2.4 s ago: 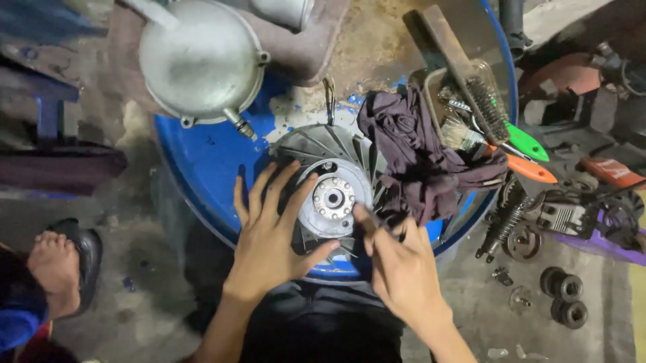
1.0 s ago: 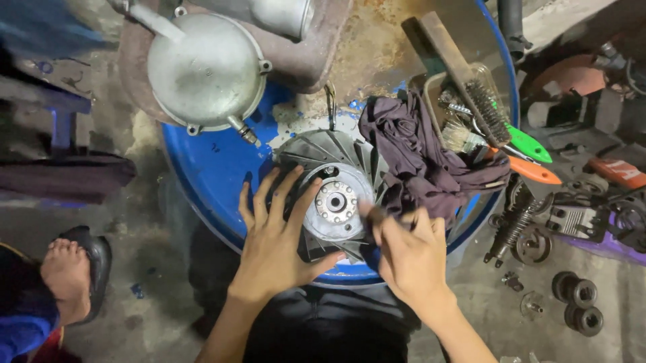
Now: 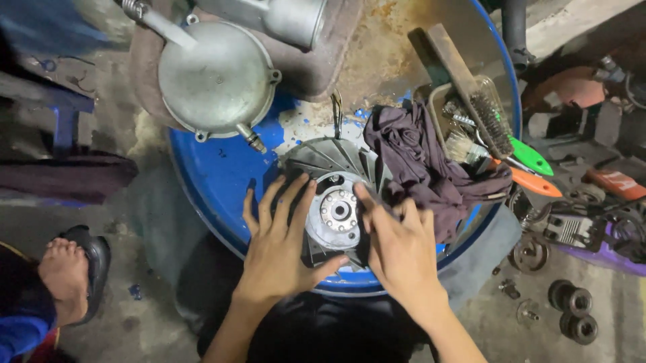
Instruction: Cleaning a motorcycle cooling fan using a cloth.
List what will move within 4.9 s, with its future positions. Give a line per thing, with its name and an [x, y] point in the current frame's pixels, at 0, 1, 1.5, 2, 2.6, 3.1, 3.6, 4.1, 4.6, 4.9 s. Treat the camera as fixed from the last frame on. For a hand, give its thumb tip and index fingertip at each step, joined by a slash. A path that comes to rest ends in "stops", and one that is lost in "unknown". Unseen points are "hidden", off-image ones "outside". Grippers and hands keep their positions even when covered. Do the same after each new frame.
left hand: [346, 259]/[312, 187] [348, 258]/[309, 188] [348, 263]/[309, 189] [324, 265]/[311, 186] [339, 269]/[312, 186] [345, 271]/[317, 187] [346, 264]/[304, 181] [349, 263]/[307, 182] [349, 263]/[308, 181] [344, 263]/[313, 182]
right hand: [378, 233]/[369, 222] [355, 191]/[350, 179] [373, 247]/[364, 233] [312, 236]/[306, 228] [339, 247]/[336, 240] [376, 207]/[379, 202] [390, 225]/[399, 220] [396, 169]/[420, 160] [395, 183]/[417, 177] [398, 174]/[422, 172]

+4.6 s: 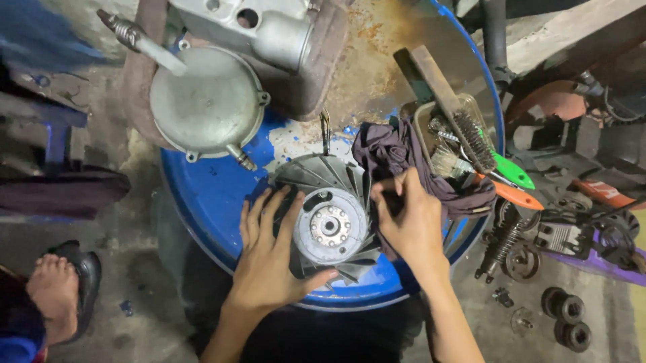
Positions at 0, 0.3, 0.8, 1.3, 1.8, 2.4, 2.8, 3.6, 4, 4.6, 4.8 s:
right hand: [381, 198]/[402, 192] [384, 189]/[406, 187] [370, 180]/[385, 173] [375, 216]/[376, 198] [367, 211]/[366, 196] [372, 190]/[363, 174] [373, 208]/[370, 195] [367, 190]/[366, 179] [368, 196]/[364, 187] [364, 203]/[360, 190] [349, 187]/[340, 175]

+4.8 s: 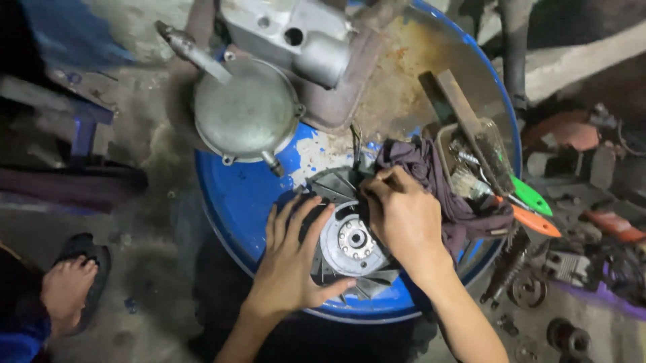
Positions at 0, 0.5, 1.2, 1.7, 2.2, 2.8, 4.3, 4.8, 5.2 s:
left hand: [353, 283]/[330, 207] [354, 284]/[332, 208] [354, 280]/[330, 208] [354, 284]/[331, 209] [354, 283]/[330, 208] [352, 284]/[327, 208] [335, 271]/[295, 202] [332, 278]/[294, 207] [336, 280]/[292, 207]
right hand: [373, 199]/[366, 187] [374, 203]/[364, 182] [370, 198]/[367, 184] [369, 189]/[369, 176] [365, 180]/[365, 166] [336, 183]/[338, 180] [316, 196]/[315, 195] [310, 195]/[311, 193] [322, 199]/[322, 193]

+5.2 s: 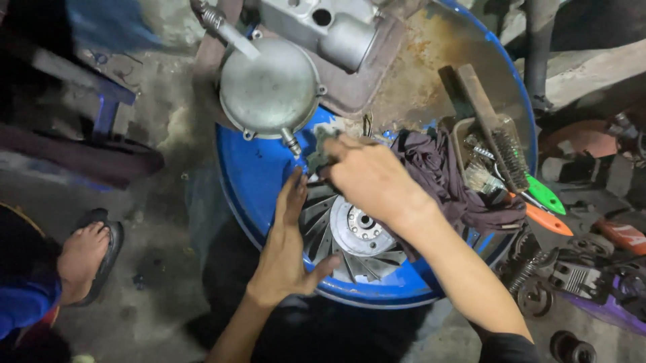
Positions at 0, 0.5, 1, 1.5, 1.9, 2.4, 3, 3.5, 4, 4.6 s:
left hand: [344, 256]/[305, 182] [340, 258]/[308, 187] [288, 228]/[281, 186] [284, 222]/[286, 190] [284, 215]/[287, 191] [320, 218]/[322, 210] [296, 233]/[300, 220] [296, 223]/[315, 213] [314, 213]/[307, 211] [305, 214]/[313, 211]
right hand: [333, 179]/[333, 174] [335, 191]/[320, 178] [308, 207]/[303, 204] [312, 203]/[306, 202] [307, 216]/[305, 209] [337, 214]/[343, 197] [359, 223]/[367, 192] [357, 215]/[365, 191] stops

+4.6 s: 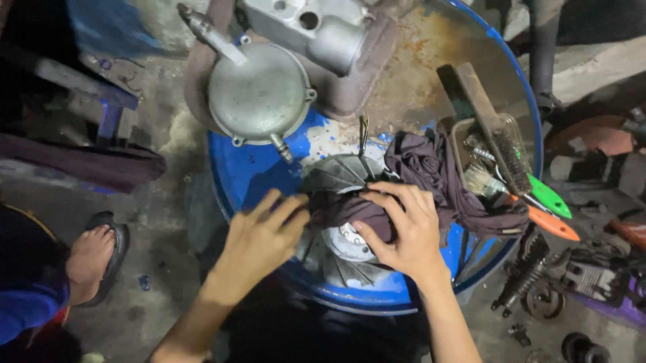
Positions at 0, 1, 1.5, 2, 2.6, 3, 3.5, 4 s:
finned metal cooling fan: [356, 221] [358, 211] [357, 209] [356, 207] [358, 209] [361, 209] [361, 210] [362, 204]
dark purple cloth: [423, 189] [424, 188] [426, 188] [427, 188] [423, 198] [426, 196] [430, 193] [423, 202]
left hand: [301, 217]/[309, 214] [308, 202]/[318, 200] [292, 218]/[292, 221] [294, 206]/[302, 196] [288, 214]/[294, 202] [306, 235]/[297, 199] [299, 238]/[302, 202] [288, 231]/[305, 196]
right hand: [353, 219]/[362, 197] [355, 215]/[364, 194] [358, 214]/[366, 195] [325, 223]/[323, 193] [288, 214]/[297, 212] [308, 203]/[308, 188] [322, 218]/[340, 210] [300, 228]/[309, 236]

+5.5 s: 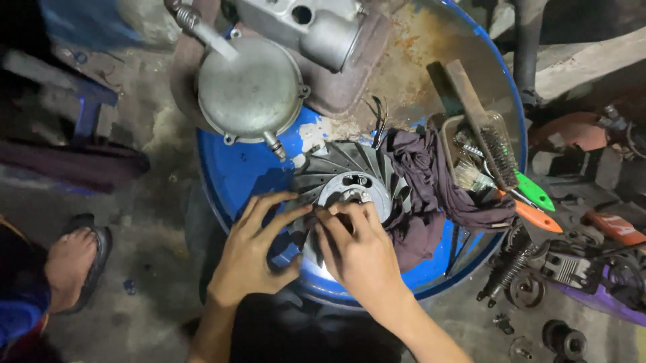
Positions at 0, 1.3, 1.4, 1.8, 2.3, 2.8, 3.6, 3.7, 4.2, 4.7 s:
dark purple cloth: [422, 198] [421, 202] [420, 202] [426, 199] [429, 192] [428, 188] [431, 188] [433, 188] [430, 188] [431, 203]
left hand: [298, 259]/[308, 207] [293, 251]/[304, 223] [296, 250]/[302, 223] [305, 229]/[303, 218] [301, 228]/[300, 208] [301, 234]/[298, 224] [302, 233]/[293, 233] [303, 232]/[295, 231] [305, 234]/[308, 217] [309, 231]/[300, 233]
right hand: [320, 230]/[316, 209] [309, 236]/[307, 226] [309, 232]/[308, 225] [345, 216]/[347, 204] [370, 236]/[375, 220] [377, 237]/[381, 227] [362, 219]/[361, 205] [368, 230]/[367, 214] [376, 227]/[382, 214] [331, 205]/[326, 204]

